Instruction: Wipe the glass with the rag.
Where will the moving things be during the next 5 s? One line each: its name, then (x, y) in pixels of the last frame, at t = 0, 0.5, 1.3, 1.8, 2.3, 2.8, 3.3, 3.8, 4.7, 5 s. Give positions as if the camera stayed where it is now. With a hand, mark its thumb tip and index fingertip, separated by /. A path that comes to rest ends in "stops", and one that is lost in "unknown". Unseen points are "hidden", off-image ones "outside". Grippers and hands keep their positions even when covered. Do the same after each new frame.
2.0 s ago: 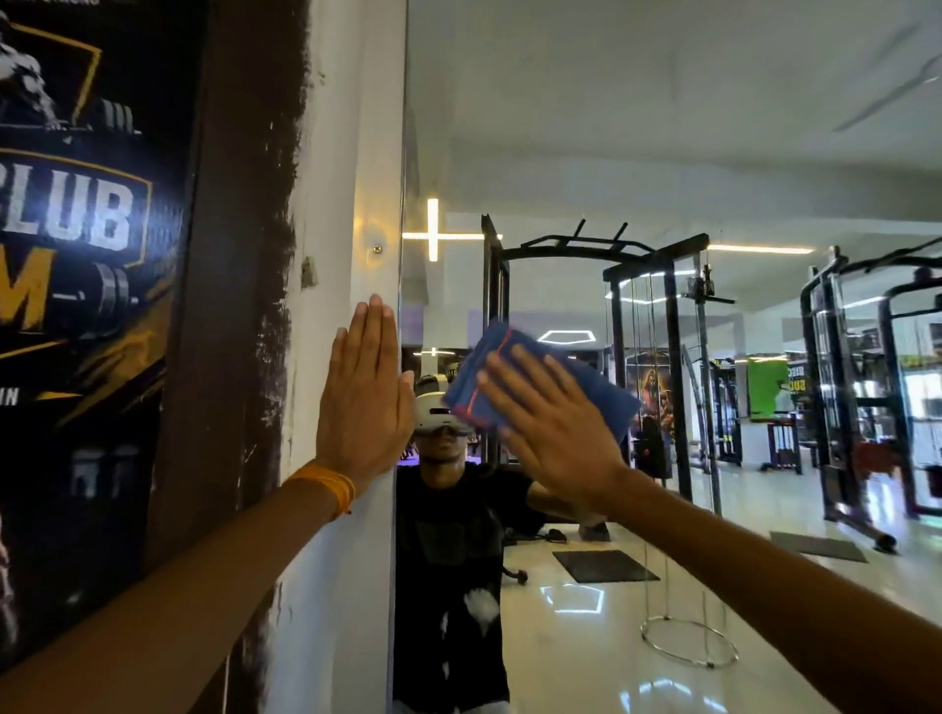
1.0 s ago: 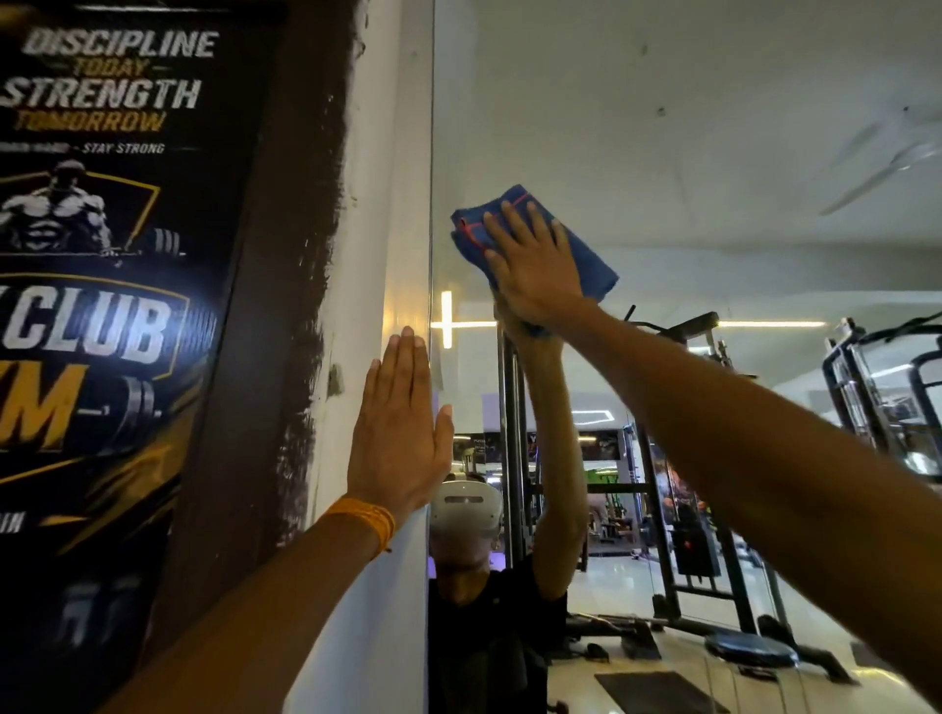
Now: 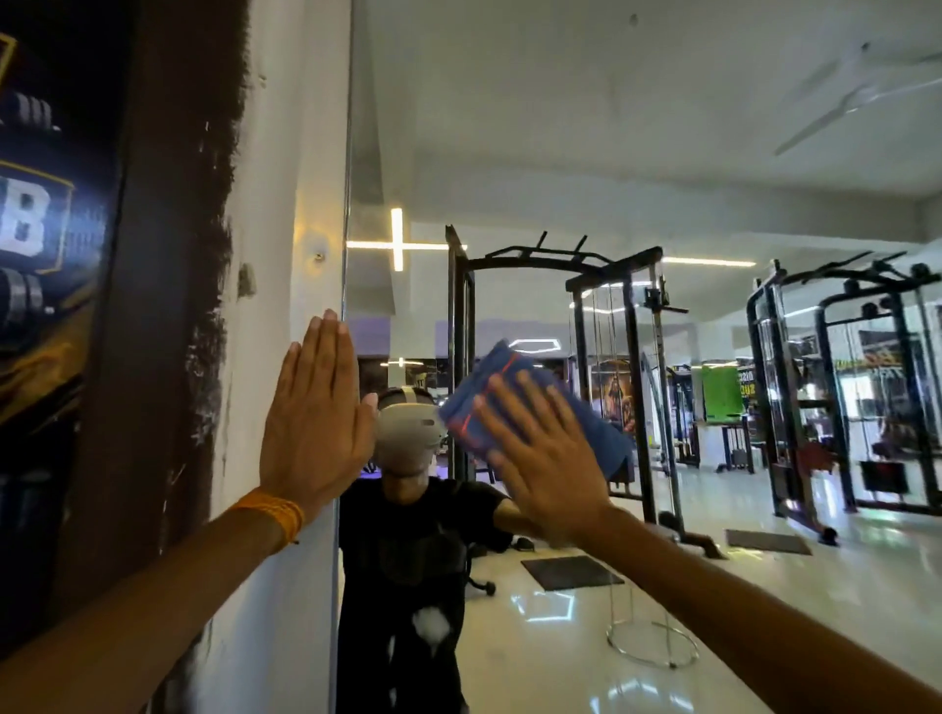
folded blue rag with red trim: (533, 421) (525, 490) (522, 430) (452, 484) (450, 660) outside outside outside (562, 575) (498, 653)
left hand: (368, 396)/(337, 331) (362, 444)/(342, 382) (338, 520)/(327, 459) (321, 557)/(322, 490) (326, 561)/(320, 498) (331, 596)/(319, 532) (332, 627)/(316, 561) (329, 653)/(312, 590) (334, 654)/(318, 581) (340, 489)/(322, 427)
right hand: (495, 446)/(486, 390) (483, 520)/(473, 463) (474, 438)/(481, 383) (412, 520)/(401, 462) (412, 713)/(383, 650) outside outside outside (525, 607)/(516, 544) (469, 709)/(433, 659)

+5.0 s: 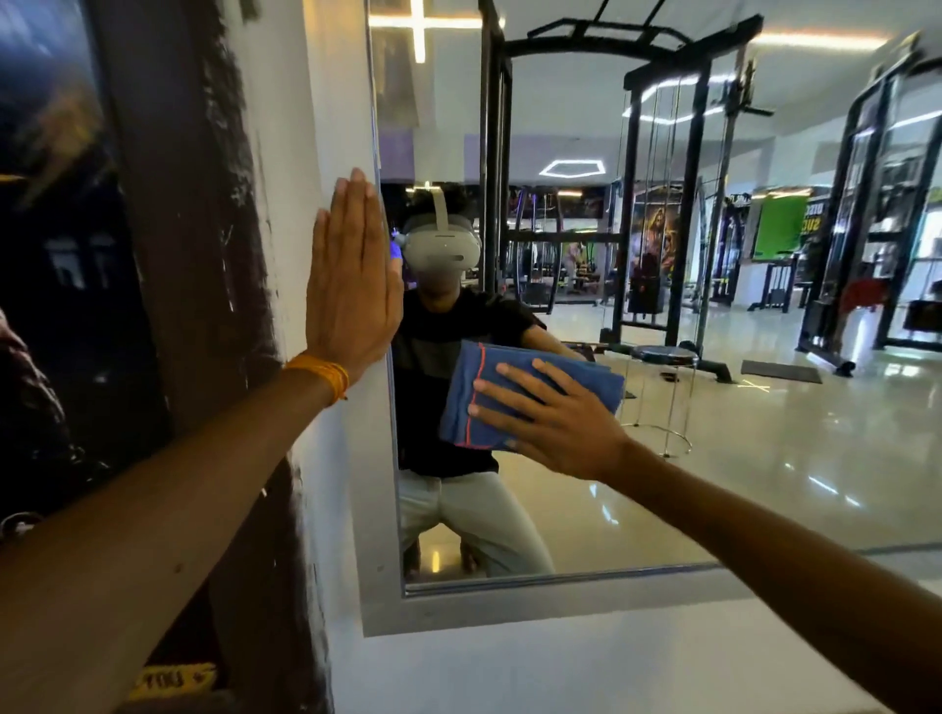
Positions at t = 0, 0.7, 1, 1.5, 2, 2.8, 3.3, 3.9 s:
folded blue rag with red trim: (530, 400) (650, 257) (644, 313) (699, 283) (729, 270) (741, 290) (733, 324) (672, 482)
left hand: (385, 252)/(361, 183) (390, 259)/(363, 190) (420, 298)/(382, 211) (488, 289)/(465, 225) (487, 290)/(463, 226) (544, 344)/(537, 288) (549, 343)/(539, 287) (547, 355)/(533, 301)
right hand: (504, 437)/(474, 401) (597, 267)/(631, 203) (608, 343)/(602, 288) (664, 289)/(690, 233) (706, 252)/(748, 211) (700, 303)/(716, 249) (692, 341)/(704, 293) (647, 512)/(633, 483)

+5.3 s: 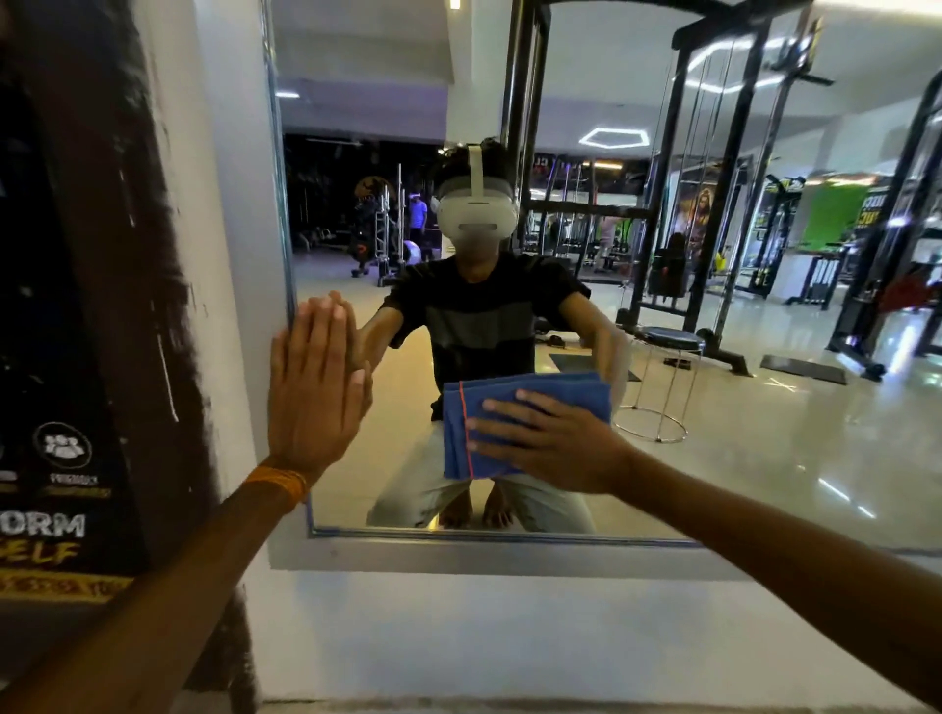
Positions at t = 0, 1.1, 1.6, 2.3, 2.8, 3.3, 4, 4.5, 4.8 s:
folded blue rag with red trim: (525, 425) (665, 306) (684, 369) (720, 376) (861, 274) (923, 256) (718, 450) (686, 465) (820, 397)
left hand: (354, 362)/(326, 305) (450, 357)/(440, 300) (453, 356)/(441, 301) (506, 366)/(499, 310) (622, 272)/(614, 209) (642, 263)/(640, 198) (630, 358)/(634, 301) (595, 385)/(585, 332) (596, 384)/(589, 331)
right hand: (523, 451)/(472, 432) (620, 327)/(631, 275) (648, 375)/(675, 327) (684, 398)/(689, 352) (807, 289)/(842, 230) (857, 272)/(895, 213) (688, 478)/(683, 447) (664, 496)/(655, 463) (779, 407)/(812, 363)

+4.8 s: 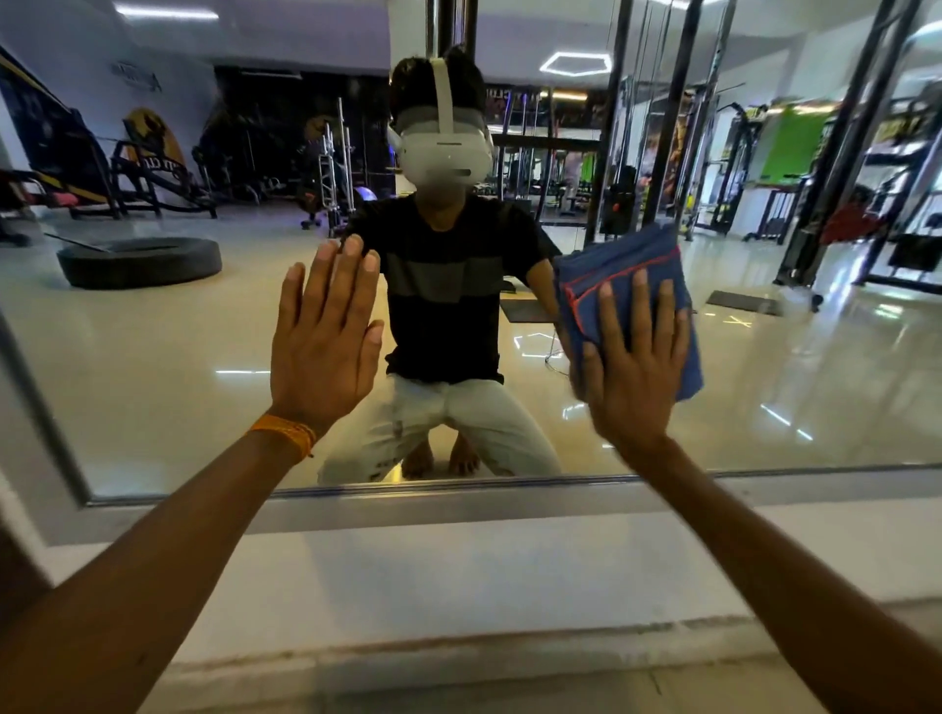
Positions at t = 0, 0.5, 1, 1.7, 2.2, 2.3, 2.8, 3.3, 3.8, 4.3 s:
folded blue rag with red trim: (629, 318) (577, 409) (538, 400) (653, 333) (647, 394) (574, 398) (626, 331) (560, 259) (585, 263) (794, 169)
left hand: (377, 316)/(362, 252) (395, 393)/(372, 339) (404, 393)/(381, 336) (393, 329)/(362, 266) (430, 355)/(412, 293) (463, 359)/(451, 300) (471, 357)/(459, 296) (387, 176)/(358, 75) (358, 181)/(349, 88) (473, 144)/(468, 44)
right hand: (590, 332)/(620, 279) (541, 407)/(571, 366) (494, 413)/(510, 369) (619, 336)/(652, 290) (616, 384)/(657, 351) (538, 409)/(555, 365) (590, 346)/(608, 289) (517, 286)/(517, 222) (549, 288)/(558, 223) (773, 149)/(829, 98)

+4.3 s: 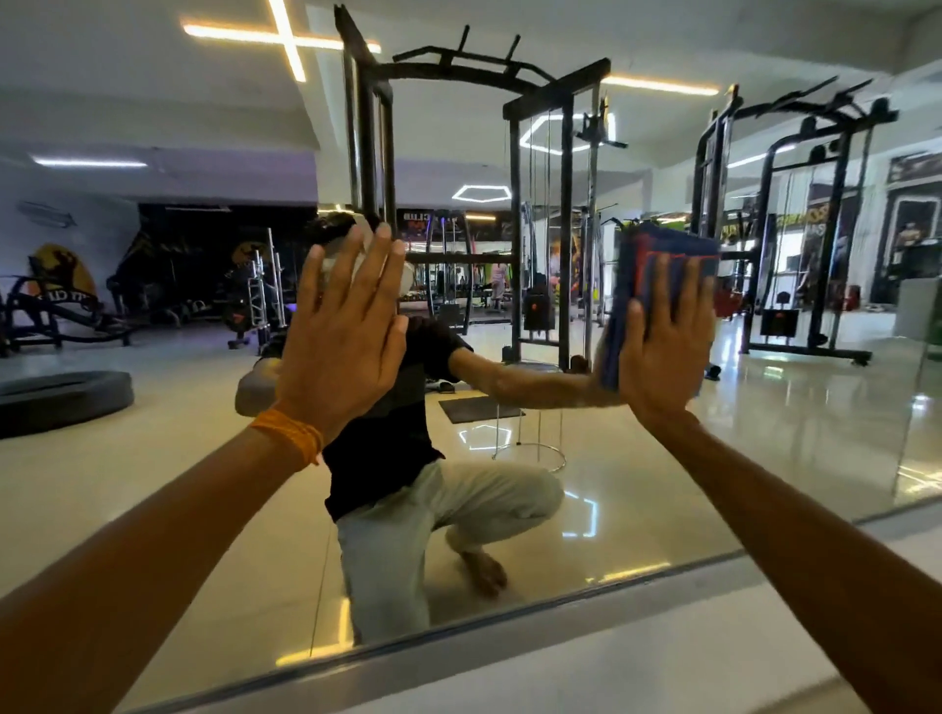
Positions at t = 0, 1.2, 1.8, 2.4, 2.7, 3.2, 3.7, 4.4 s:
folded blue rag with red trim: (659, 309) (608, 377) (646, 312) (625, 362) (581, 455) (594, 455) (599, 416) (530, 460)
left hand: (402, 311)/(391, 239) (494, 320)/(485, 254) (507, 323)/(488, 258) (473, 393)/(458, 332) (469, 428)/(456, 370) (470, 428)/(456, 371) (466, 427)/(456, 370) (399, 423)/(378, 363)
right hand: (641, 297)/(670, 259) (583, 415)/(569, 370) (619, 341)/(611, 292) (599, 387)/(603, 340) (563, 488)/(543, 448) (579, 487)/(558, 451) (578, 444)/(565, 402) (514, 497)/(486, 464)

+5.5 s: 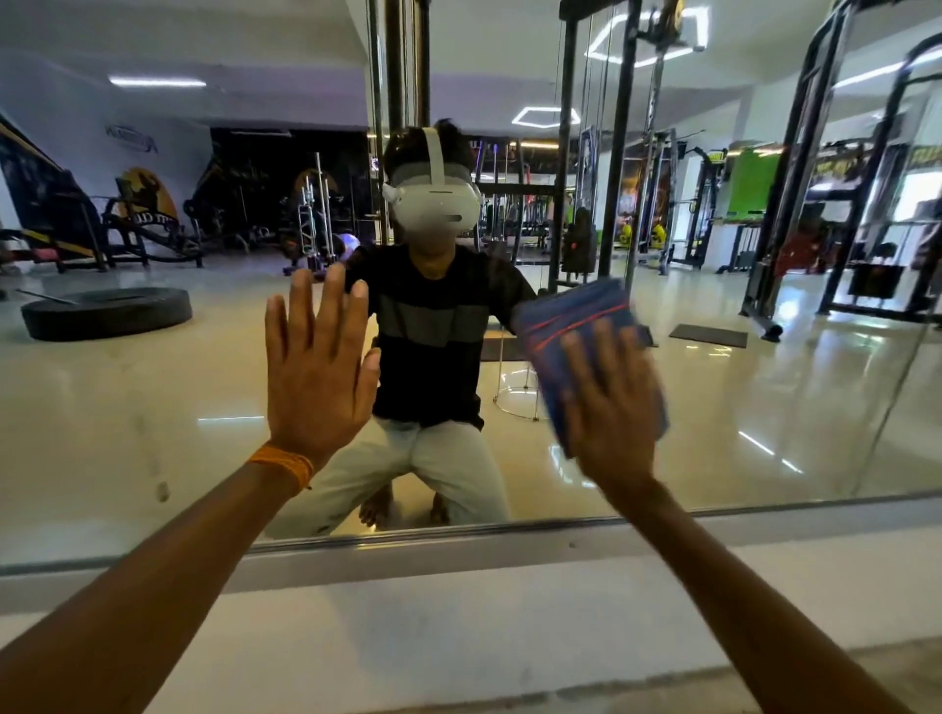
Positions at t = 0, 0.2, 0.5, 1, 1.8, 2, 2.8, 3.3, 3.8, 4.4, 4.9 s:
folded blue rag with red trim: (590, 368) (576, 381) (603, 262) (598, 177) (633, 231) (492, 306) (624, 417) (571, 476) (524, 461) (611, 395) (694, 337)
left hand: (373, 343)/(350, 280) (374, 342)/(350, 279) (374, 342)/(350, 279) (354, 236)/(331, 155) (356, 254)/(336, 180) (358, 255)/(335, 177) (429, 356)/(412, 298) (425, 375)/(407, 319) stops
right hand: (565, 382)/(577, 332) (537, 390)/(560, 341) (569, 277)/(589, 222) (550, 192)/(584, 125) (603, 230)/(646, 173) (463, 350)/(457, 292) (589, 429)/(610, 384) (534, 483)/(561, 441) (491, 480)/(508, 436) (578, 412)/(600, 369) (667, 341)/(693, 298)

